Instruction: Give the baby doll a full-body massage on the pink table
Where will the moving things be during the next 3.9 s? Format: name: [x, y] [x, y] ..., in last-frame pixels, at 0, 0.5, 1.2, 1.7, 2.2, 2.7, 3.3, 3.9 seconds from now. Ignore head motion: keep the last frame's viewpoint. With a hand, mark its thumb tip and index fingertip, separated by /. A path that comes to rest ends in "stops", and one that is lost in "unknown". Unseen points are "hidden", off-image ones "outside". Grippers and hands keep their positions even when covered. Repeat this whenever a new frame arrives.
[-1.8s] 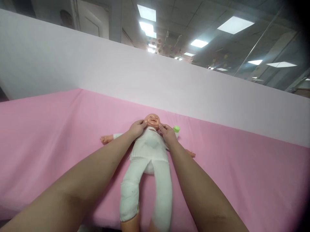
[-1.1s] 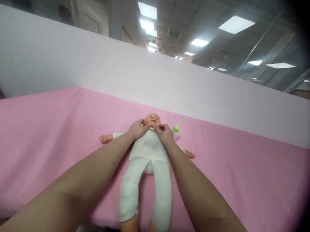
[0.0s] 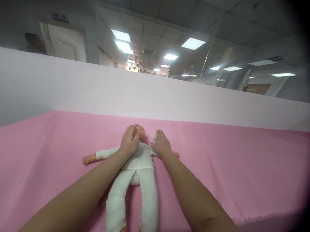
left hand: [141, 129]/[139, 124] [158, 124]/[160, 133] [123, 133]/[137, 135] [116, 132]/[133, 132] [118, 134]/[134, 135] [119, 134]/[136, 136] [111, 132]/[126, 134] [121, 132]/[133, 134]
right hand: [153, 142]/[157, 130] [154, 143]/[156, 129] [123, 161]/[122, 142] [113, 189]/[115, 151] [124, 169]/[125, 146] [117, 182]/[120, 149] [114, 188]/[115, 155] [122, 167]/[126, 144]

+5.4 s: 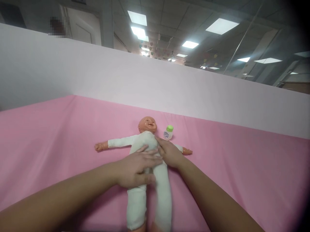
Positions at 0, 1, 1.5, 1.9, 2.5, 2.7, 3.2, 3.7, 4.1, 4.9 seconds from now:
left hand: [156, 177]/[164, 161] [141, 142]/[143, 137] [146, 156]/[151, 144] [151, 165]/[158, 149] [140, 139]/[141, 141] [139, 140]/[141, 139] [141, 141]/[139, 144] [154, 173]/[163, 156] [143, 141]/[142, 140] [137, 144]/[136, 138]

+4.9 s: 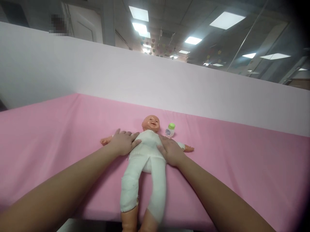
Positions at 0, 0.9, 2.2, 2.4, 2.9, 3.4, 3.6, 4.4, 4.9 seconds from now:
left hand: [140, 140]/[138, 134] [118, 133]/[113, 128] [115, 128]/[114, 129] [115, 130]/[114, 127] [116, 128]/[113, 130] [115, 132]/[116, 129] [115, 132]/[116, 130] [114, 132]/[115, 129] [114, 127]/[114, 128]

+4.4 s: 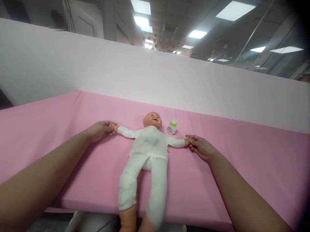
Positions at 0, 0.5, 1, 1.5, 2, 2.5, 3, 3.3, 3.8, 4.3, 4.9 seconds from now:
left hand: [115, 129]/[117, 126] [115, 124]/[116, 125] [116, 128]/[117, 124] [115, 125]/[117, 124] [116, 127]/[116, 124] [115, 126]/[117, 125] [117, 129]/[116, 127] [116, 125]/[116, 126] [116, 126]/[116, 119] [130, 129]/[129, 121] [128, 128]/[127, 128]
right hand: [189, 140]/[187, 137] [188, 135]/[188, 141] [188, 143]/[187, 140] [188, 135]/[187, 140] [187, 144]/[186, 141] [187, 137]/[185, 139] [184, 145]/[188, 144] [186, 136]/[186, 143] [190, 135]/[188, 132] [181, 135]/[185, 129] [182, 134]/[187, 125]

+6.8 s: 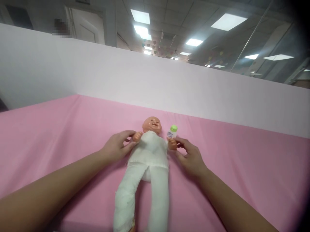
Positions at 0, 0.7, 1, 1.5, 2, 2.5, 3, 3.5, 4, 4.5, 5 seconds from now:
left hand: [135, 142]/[138, 134] [124, 130]/[122, 131] unknown
right hand: [173, 149]/[173, 139] [186, 139]/[189, 138] [182, 141]/[188, 134] [168, 160]/[159, 152] [183, 136]/[186, 130] [181, 139]/[187, 132] [169, 155]/[163, 147] [185, 140]/[187, 139] [169, 155]/[167, 148] [174, 144]/[175, 138] [183, 139]/[183, 139]

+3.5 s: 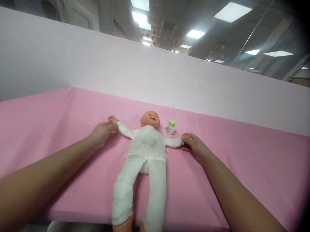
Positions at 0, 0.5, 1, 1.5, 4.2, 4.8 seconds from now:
left hand: [121, 124]/[120, 126] [134, 142]/[140, 135] [132, 136]/[134, 129] [123, 126]/[123, 125] unknown
right hand: [183, 135]/[184, 134] [166, 149]/[164, 143] [172, 139]/[173, 133] [180, 134]/[181, 134] [164, 143]/[159, 132] [182, 131]/[182, 130]

